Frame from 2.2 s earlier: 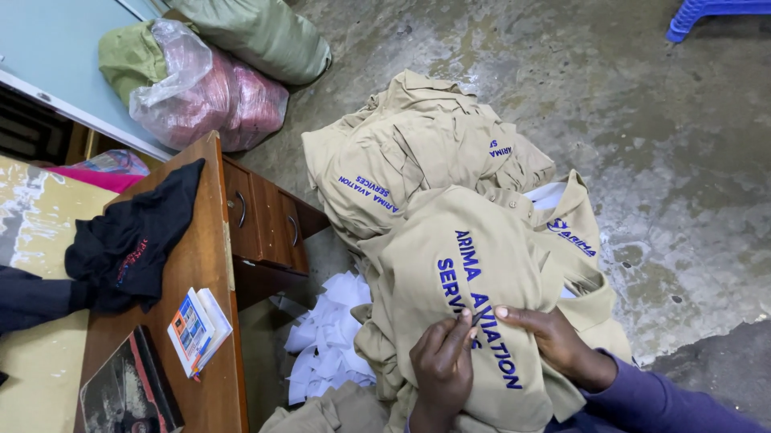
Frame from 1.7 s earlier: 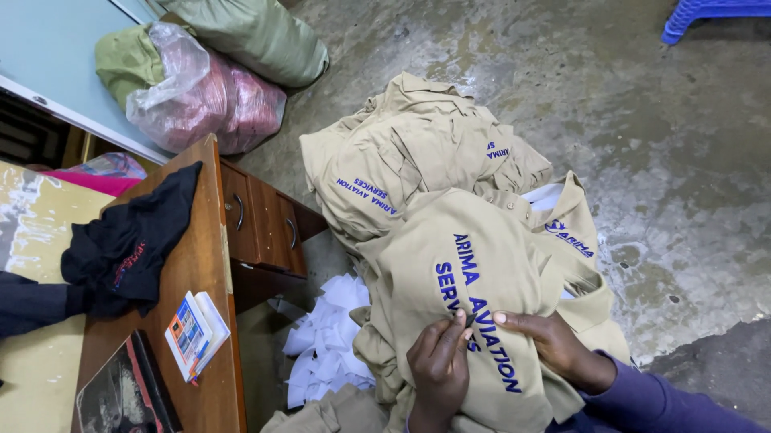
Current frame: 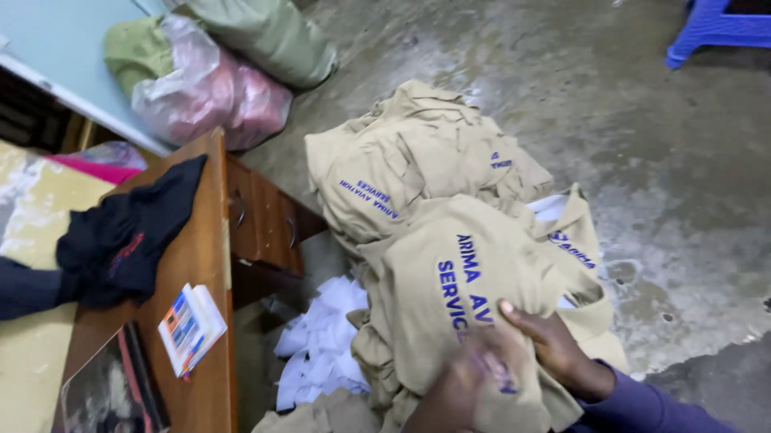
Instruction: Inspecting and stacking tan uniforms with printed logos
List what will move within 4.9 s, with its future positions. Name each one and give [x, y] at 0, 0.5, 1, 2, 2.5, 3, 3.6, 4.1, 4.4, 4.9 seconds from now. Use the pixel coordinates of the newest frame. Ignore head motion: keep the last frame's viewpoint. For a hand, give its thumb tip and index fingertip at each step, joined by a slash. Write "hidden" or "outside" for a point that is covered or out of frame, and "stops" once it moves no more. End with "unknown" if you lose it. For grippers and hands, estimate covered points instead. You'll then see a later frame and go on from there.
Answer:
small thread snips with purple handle: hidden hidden [500, 350] [460, 318] [443, 303] [453, 303] [453, 301] [445, 291] stops
left hand: [485, 346]/[477, 328] [478, 327]/[468, 298] [479, 327]/[474, 303] [505, 348]/[505, 328] [453, 306]/[444, 290] [460, 305]/[457, 297] [457, 303]/[452, 291] [451, 293]/[444, 280] stops
right hand: [499, 305]/[484, 295] [499, 295]/[487, 270] [495, 301]/[488, 272] [508, 298]/[488, 295] [473, 285]/[460, 275] [473, 287]/[463, 270] [475, 302]/[465, 283] [479, 324]/[469, 298] stops

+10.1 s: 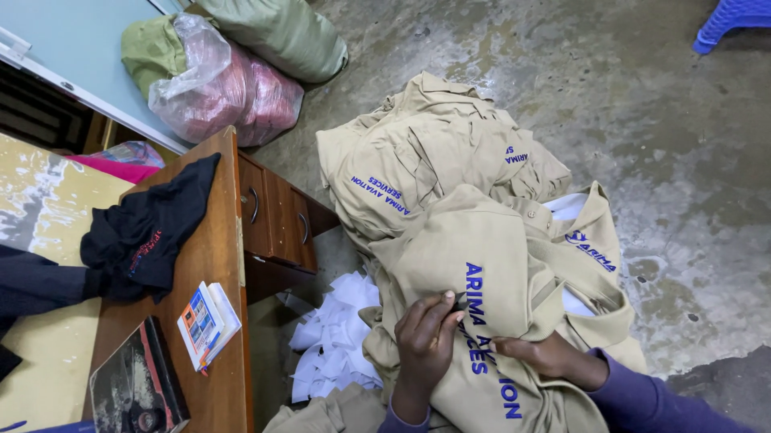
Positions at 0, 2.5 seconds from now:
tan uniform shirt with blue lettering: [483, 328] [502, 298]
small thread snips with purple handle: [455, 307] [448, 329]
right hand: [492, 345]/[480, 311] [525, 274]/[496, 277]

